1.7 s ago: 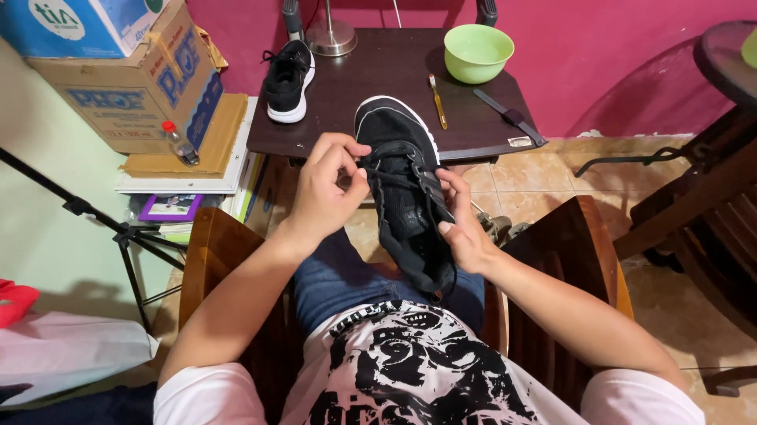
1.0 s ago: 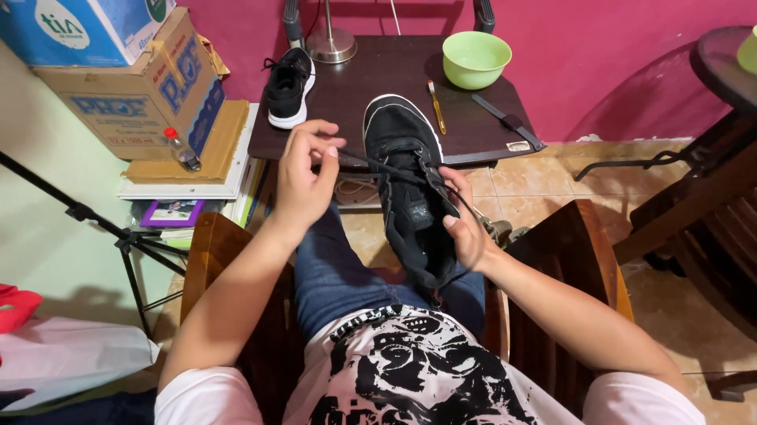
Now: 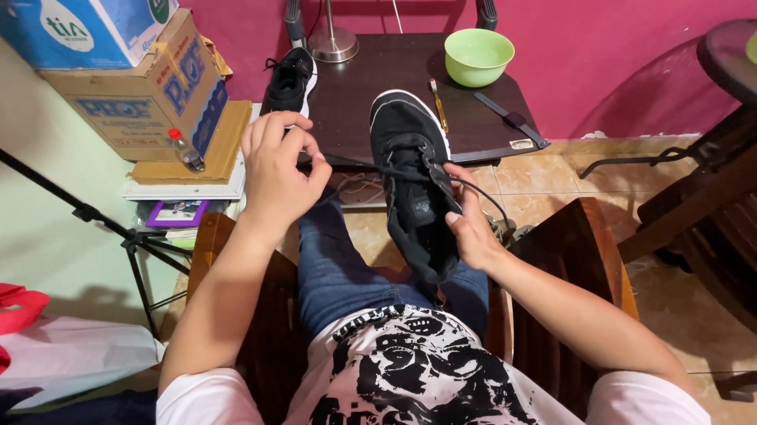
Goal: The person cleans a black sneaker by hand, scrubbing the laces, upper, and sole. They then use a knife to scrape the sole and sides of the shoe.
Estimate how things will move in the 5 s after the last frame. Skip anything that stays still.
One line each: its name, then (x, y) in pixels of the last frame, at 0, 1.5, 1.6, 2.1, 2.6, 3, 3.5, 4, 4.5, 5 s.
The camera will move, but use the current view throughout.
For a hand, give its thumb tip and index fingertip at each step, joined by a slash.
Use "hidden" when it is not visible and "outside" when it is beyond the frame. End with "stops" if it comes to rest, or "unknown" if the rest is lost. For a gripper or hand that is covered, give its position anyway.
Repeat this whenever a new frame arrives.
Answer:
black sneaker with white sole: (414, 187) (425, 169) (425, 170) (405, 174) (419, 203) (410, 210) (411, 200) (415, 199) (394, 187) (414, 205)
black shoelace: (361, 165) (377, 207) (383, 207) (407, 147) (434, 193) (436, 209) (432, 200) (432, 204) (412, 209) (427, 205)
left hand: (318, 159)/(309, 158) (368, 211)/(366, 206) (386, 212)/(372, 179) (399, 229)/(366, 131) (409, 256)/(413, 169) (400, 239)/(401, 161) (399, 243)/(402, 164) (401, 243)/(405, 163) (378, 211)/(374, 144) (401, 243)/(404, 166)
right hand: (446, 216)/(446, 163) (465, 209)/(467, 156) (463, 214)/(465, 158) (425, 240)/(438, 176) (433, 206)/(431, 197) (444, 219)/(446, 216) (428, 209)/(437, 214) (429, 220)/(441, 224) (419, 242)/(432, 241) (422, 215)/(428, 211)

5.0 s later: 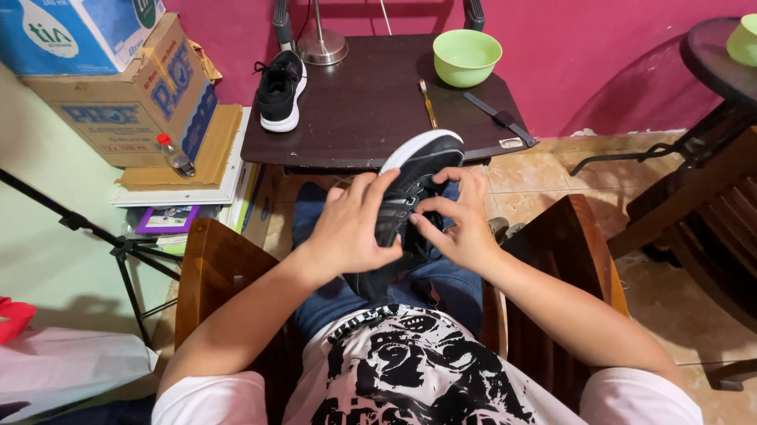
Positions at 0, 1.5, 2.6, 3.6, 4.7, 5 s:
black sneaker with white sole: (406, 207) (357, 164) (411, 207) (394, 172) (392, 191) (390, 197)
black shoelace: (419, 207) (395, 206) (426, 216) (396, 149) (367, 168) (385, 171)
left hand: (394, 245)/(395, 168) (350, 193)/(320, 122) (404, 251)/(404, 172) (391, 223)/(351, 153) (351, 170)/(341, 172) (381, 190)/(374, 167)
right hand: (413, 217)/(419, 212) (422, 292)/(440, 283) (413, 227)/(425, 228) (402, 240)/(429, 166) (421, 227)/(420, 165) (414, 234)/(417, 170)

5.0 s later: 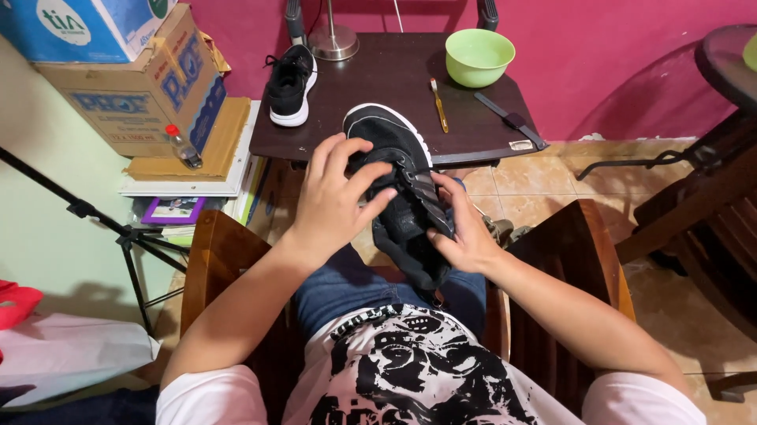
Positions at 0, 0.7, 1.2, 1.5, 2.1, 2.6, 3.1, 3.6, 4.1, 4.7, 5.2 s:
black sneaker with white sole: (400, 195) (398, 195) (397, 195) (399, 199) (416, 169) (399, 193) (417, 172) (399, 196) (406, 185) (402, 189) (398, 203)
black shoelace: (396, 169) (391, 171) (362, 173) (389, 176) (363, 153) (390, 171) (384, 176) (390, 178) (386, 191) (387, 172) (388, 180)
left hand: (392, 188)/(385, 165) (399, 195)/(389, 176) (335, 170)/(332, 174) (391, 199)/(377, 178) (333, 161)/(329, 152) (393, 189)/(380, 190) (354, 202)/(348, 202) (392, 201)/(381, 184) (365, 213)/(358, 210) (395, 202)/(384, 190) (377, 217)/(366, 219)
right hand: (423, 233)/(427, 168) (425, 236)/(429, 173) (430, 231)/(432, 167) (426, 241)/(432, 176) (446, 217)/(452, 154) (432, 240)/(437, 172) (451, 202)/(449, 152) (429, 244)/(433, 177) (440, 223)/(441, 162) (439, 239)/(440, 176) (435, 242)/(430, 180)

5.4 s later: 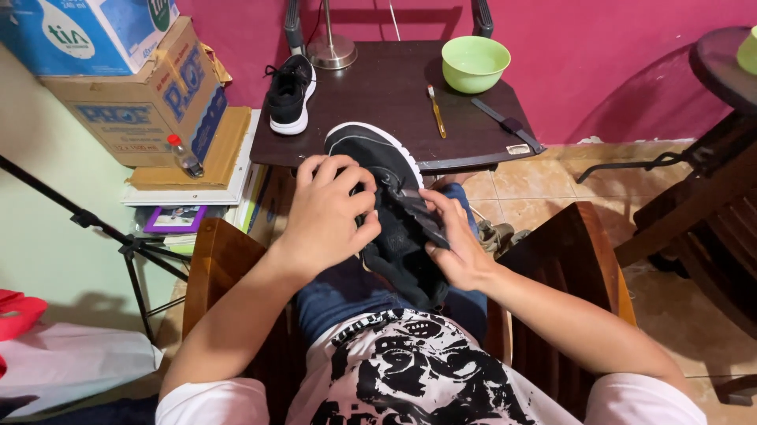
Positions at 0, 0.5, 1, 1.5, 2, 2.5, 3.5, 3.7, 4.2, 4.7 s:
black sneaker with white sole: (393, 213) (391, 217) (408, 187) (393, 203) (387, 209) (386, 213) (386, 223) (385, 217) stops
black shoelace: (378, 187) (384, 193) (358, 182) (359, 227) (355, 224) (324, 179) (369, 194) (349, 175) (336, 180) (322, 149)
left hand: (373, 212)/(360, 216) (384, 211)/(376, 214) (347, 196)/(341, 194) (358, 182)/(363, 175) (356, 176)/(347, 183) (291, 141)/(284, 145) (360, 189)/(370, 185) (331, 159)/(339, 151) (327, 152)/(304, 138) (283, 124)/(284, 135)
right hand: (429, 254)/(424, 190) (427, 258)/(421, 194) (439, 226)/(443, 166) (428, 245)/(429, 181) (424, 251)/(420, 190) (425, 246)/(416, 191) stops

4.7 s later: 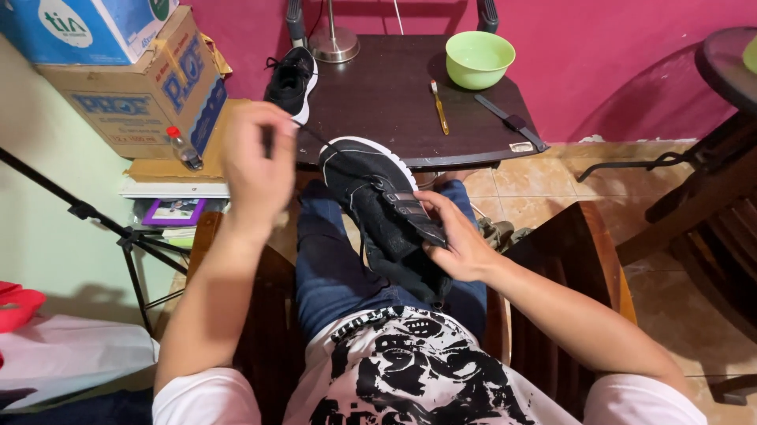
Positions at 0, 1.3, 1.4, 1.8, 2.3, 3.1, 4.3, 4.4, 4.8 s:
black sneaker with white sole: (383, 215) (392, 222) (391, 222) (386, 212) (401, 194) (401, 193) (401, 192) (405, 189) (401, 200)
black shoelace: (325, 144) (373, 187) (372, 186) (317, 147) (371, 228) (334, 157) (336, 160) (304, 133) (354, 143)
left hand: (285, 118)/(287, 129) (374, 181)/(371, 178) (374, 182)/(371, 176) (282, 134)/(290, 130) (356, 184)/(363, 164) (300, 141)/(298, 144) (315, 157)/(317, 151) (269, 132)/(267, 133) (355, 186)/(360, 151)
right hand: (425, 249)/(417, 193) (422, 251)/(414, 192) (423, 251)/(415, 192) (425, 244)/(417, 186) (440, 234)/(436, 175) (438, 231)/(433, 173) (441, 228)/(437, 175) (445, 225)/(440, 171) (438, 235)/(432, 175)

